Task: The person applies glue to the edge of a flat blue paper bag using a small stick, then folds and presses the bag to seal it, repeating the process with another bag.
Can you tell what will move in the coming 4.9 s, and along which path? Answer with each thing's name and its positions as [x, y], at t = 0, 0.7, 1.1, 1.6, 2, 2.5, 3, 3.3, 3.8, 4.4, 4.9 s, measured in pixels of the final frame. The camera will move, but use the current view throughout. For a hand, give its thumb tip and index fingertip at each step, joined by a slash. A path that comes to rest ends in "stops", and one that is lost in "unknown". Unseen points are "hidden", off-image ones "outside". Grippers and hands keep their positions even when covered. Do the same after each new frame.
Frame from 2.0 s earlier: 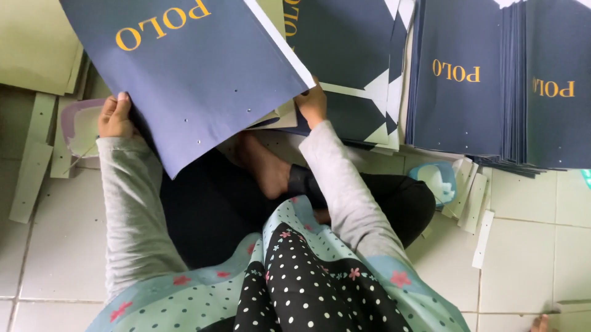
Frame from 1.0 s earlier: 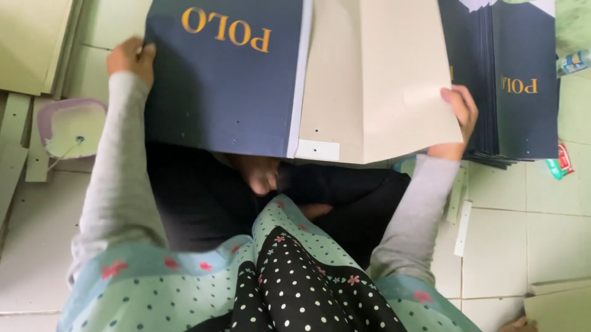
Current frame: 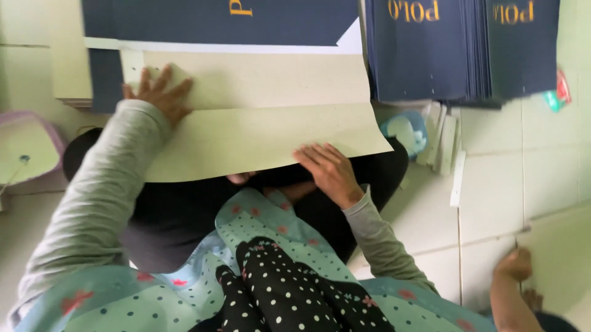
navy POLO paper bag: [242, 74] [254, 89] stops
small wooden glue stick: hidden [409, 143] [421, 136] [431, 140] [430, 138] [430, 135] [418, 133] [421, 129] [420, 130] [412, 129] [411, 132]
right hand: [307, 161]/[294, 154] [419, 152]/[418, 147] [428, 139]/[429, 139] [430, 140]/[431, 142] [429, 140]/[431, 139] [433, 136]/[434, 133] [412, 130]/[412, 126] [421, 130]/[420, 126] [420, 130]/[418, 126] [413, 130]/[410, 126] [413, 132]/[407, 130]

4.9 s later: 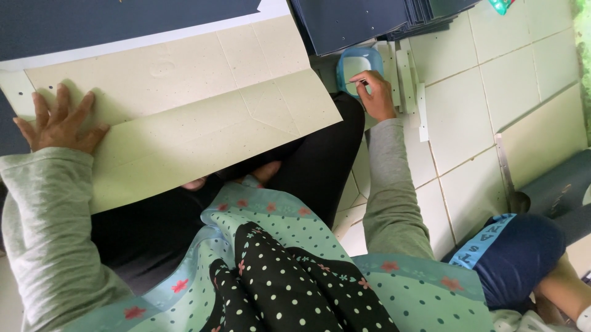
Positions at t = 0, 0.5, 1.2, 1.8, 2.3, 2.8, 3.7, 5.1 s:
navy POLO paper bag: [170, 82] [169, 81] [171, 76] [175, 65] [145, 60] [137, 60] [136, 61] [143, 60]
small wooden glue stick: [356, 82] [372, 79] [382, 70] outside [58, 52] [44, 64] [68, 50] [56, 53]
left hand: [106, 131]/[90, 96] [105, 130]/[89, 95] [117, 131]/[99, 97] [23, 85]/[7, 86] [44, 93]/[16, 64] [44, 96]/[18, 66] stops
right hand: [358, 81]/[351, 81] [377, 78]/[370, 73] [394, 67]/[393, 66] outside [62, 46]/[67, 37] [44, 59]/[48, 52] [70, 44]/[69, 44] [55, 47]/[60, 47]

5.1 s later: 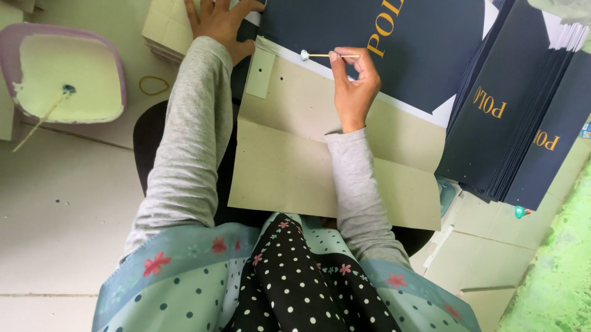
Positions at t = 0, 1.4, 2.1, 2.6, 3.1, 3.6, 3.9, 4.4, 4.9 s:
small wooden glue stick: [330, 56] [309, 45] [306, 46] [303, 45] [322, 49] [352, 71] [301, 41] [287, 41] [300, 49]
right hand: [336, 54]/[337, 55] [315, 42]/[318, 41] [313, 41]/[317, 41] [313, 41]/[316, 41] [330, 45]/[334, 46] [360, 66]/[363, 67] [310, 37]/[314, 37] [294, 35]/[296, 37] [308, 45]/[309, 47]

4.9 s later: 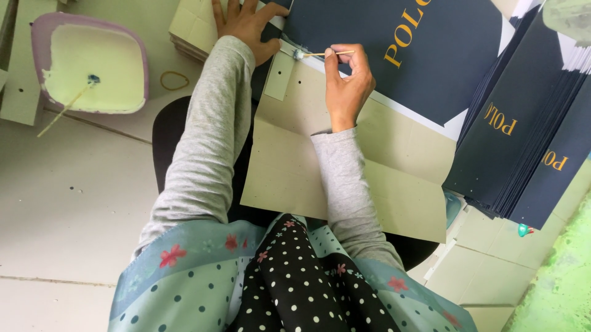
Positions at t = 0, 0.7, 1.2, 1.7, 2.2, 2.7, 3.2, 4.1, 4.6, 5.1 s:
small wooden glue stick: [324, 54] [350, 70] [384, 78] [386, 82] [368, 73] [409, 95] [417, 107] [409, 106] [419, 110] [432, 116]
left hand: [274, 43]/[284, 16] [275, 53]/[282, 13] [277, 52]/[282, 14] [276, 53]/[281, 14] [276, 54]/[281, 13] [275, 54]/[281, 13] [275, 54]/[278, 4] [274, 53]/[278, 4] [274, 51]/[280, 12] [272, 52]/[279, 11]
right hand: [332, 51]/[333, 53] [358, 69]/[359, 70] [392, 77]/[394, 79] [393, 79]/[396, 81] [377, 70]/[380, 71] [417, 94]/[422, 98] [427, 105]/[431, 107] [419, 105]/[422, 107] [425, 113]/[431, 113] [437, 117]/[445, 117]

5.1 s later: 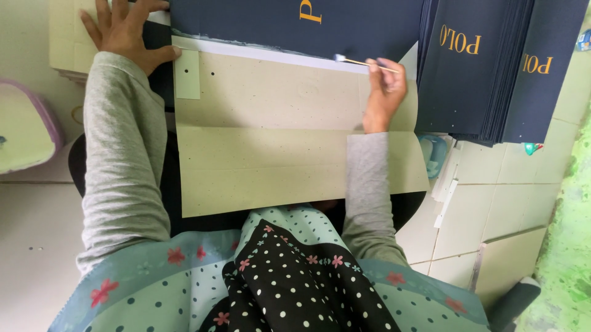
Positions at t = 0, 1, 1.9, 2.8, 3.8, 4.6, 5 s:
small wooden glue stick: [367, 65] [351, 61] [377, 68] [391, 75] [392, 86] [406, 81] [387, 81]
left hand: [175, 54]/[163, 10] [176, 54]/[162, 9] [172, 54]/[159, 8] [170, 53]/[161, 9] [169, 51]/[159, 6] [166, 52]/[155, 1] [165, 52]/[156, 0]
right hand: [372, 64]/[380, 61] [357, 60]/[360, 59] [385, 70]/[392, 67] [395, 78]/[396, 76] [387, 95]/[387, 84] [408, 97]/[406, 90] [389, 96]/[387, 89]

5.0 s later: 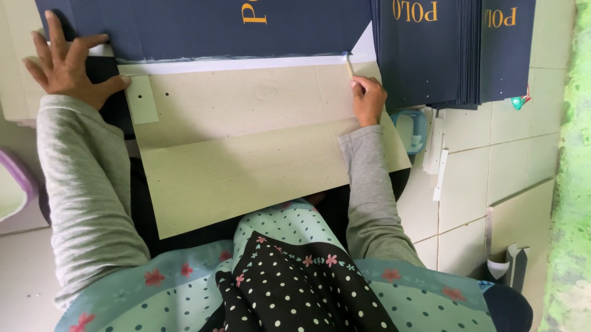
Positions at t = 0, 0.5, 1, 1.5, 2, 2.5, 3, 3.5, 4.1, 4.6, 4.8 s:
small wooden glue stick: [351, 69] [363, 70] [376, 66] [374, 63] [360, 66] [362, 65] [349, 69] [373, 67] [368, 64] [371, 62] [356, 62]
right hand: [357, 83]/[352, 76] [369, 82]/[365, 76] [379, 79]/[376, 74] [378, 78]/[375, 72] [365, 80]/[362, 74] [365, 79]/[361, 74] [355, 83]/[349, 76] [377, 79]/[374, 72] [371, 76]/[367, 70] [376, 73]/[373, 66] [363, 76]/[359, 69]

